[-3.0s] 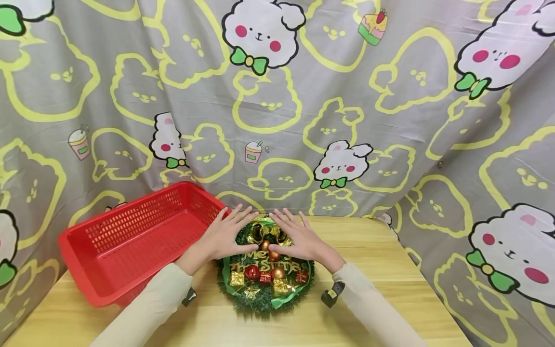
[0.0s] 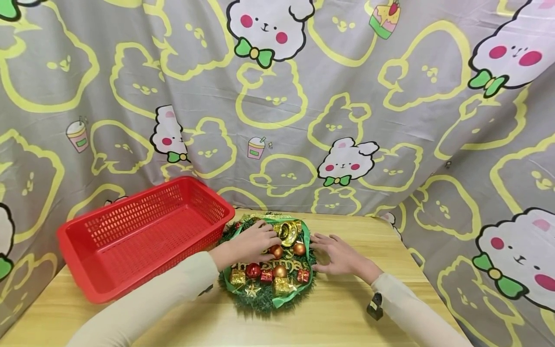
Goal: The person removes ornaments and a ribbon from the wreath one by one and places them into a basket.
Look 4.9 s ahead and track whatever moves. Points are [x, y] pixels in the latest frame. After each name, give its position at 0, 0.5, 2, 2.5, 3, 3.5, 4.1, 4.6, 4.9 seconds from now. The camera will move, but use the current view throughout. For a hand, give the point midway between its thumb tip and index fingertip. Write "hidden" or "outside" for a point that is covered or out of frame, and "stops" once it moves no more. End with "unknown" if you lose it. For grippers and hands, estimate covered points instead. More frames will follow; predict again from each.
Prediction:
copper ball ornament: [277, 251] [276, 250] [270, 241] [261, 233] [250, 215] [217, 186] [192, 186] [181, 199] [178, 209]
left hand: [278, 253] [276, 252] [270, 242] [260, 236] [248, 216] [214, 187] [188, 188] [177, 202] [174, 210]

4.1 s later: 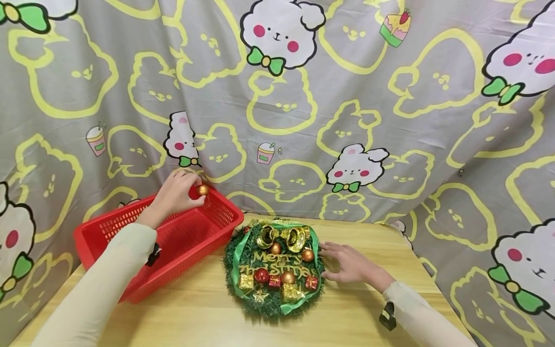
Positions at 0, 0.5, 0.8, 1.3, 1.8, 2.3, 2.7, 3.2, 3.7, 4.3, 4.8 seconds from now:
copper ball ornament: [203, 190] [192, 202] [189, 212] [185, 217] stops
left hand: [199, 192] [188, 205] [185, 213] [182, 218] [181, 219] [181, 219] [181, 214] [186, 204] [199, 191] [238, 199] [266, 233]

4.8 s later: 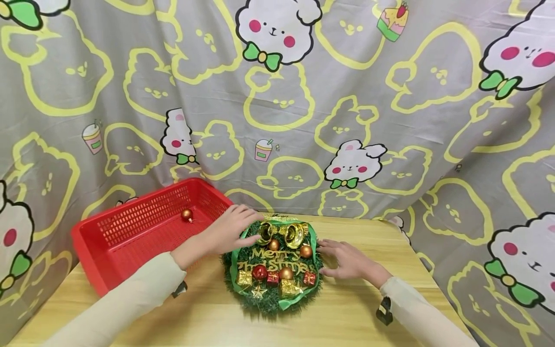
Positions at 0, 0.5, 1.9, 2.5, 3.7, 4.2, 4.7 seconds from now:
shiny red ball ornament: [259, 273] [259, 273] [259, 272] [260, 266] [235, 202] [209, 186] [187, 190]
left hand: [263, 230] [270, 250] [264, 275] [265, 270] [237, 203] [209, 186] [188, 191]

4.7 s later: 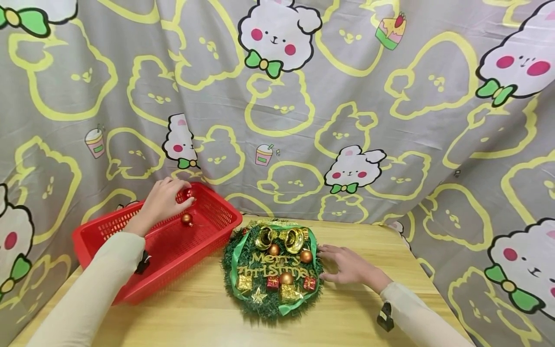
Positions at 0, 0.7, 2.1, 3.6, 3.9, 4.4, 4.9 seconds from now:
shiny red ball ornament: [188, 194] [188, 211] [174, 222] stops
left hand: [189, 195] [191, 214] [176, 222] [179, 217] [183, 212] [195, 202] [207, 197]

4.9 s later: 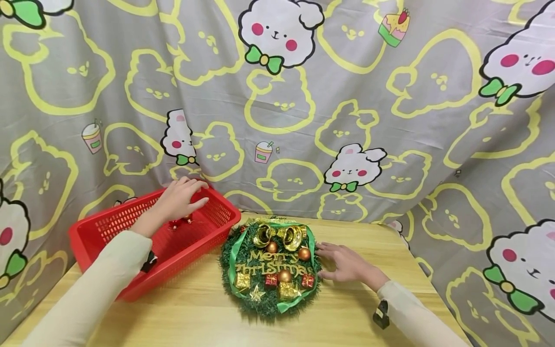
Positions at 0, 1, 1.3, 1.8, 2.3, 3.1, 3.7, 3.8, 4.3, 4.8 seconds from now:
left hand: [205, 195] [260, 207] [275, 220] [280, 241] [278, 248] [275, 253] [275, 252] [276, 251] [279, 247] [279, 245]

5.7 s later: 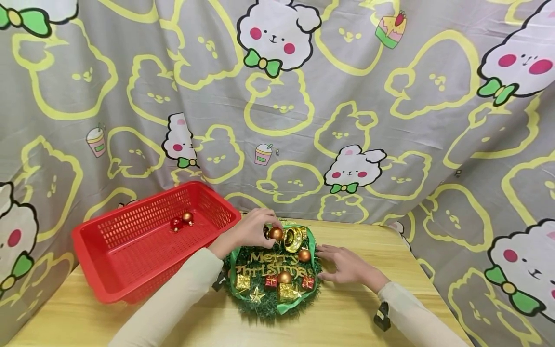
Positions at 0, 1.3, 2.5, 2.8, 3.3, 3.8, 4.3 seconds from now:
copper ball ornament: [277, 233] [249, 206] [201, 192] [194, 196] [191, 206] [188, 216] [185, 221]
left hand: [279, 237] [250, 210] [199, 195] [193, 199] [191, 209] [189, 219] [185, 224]

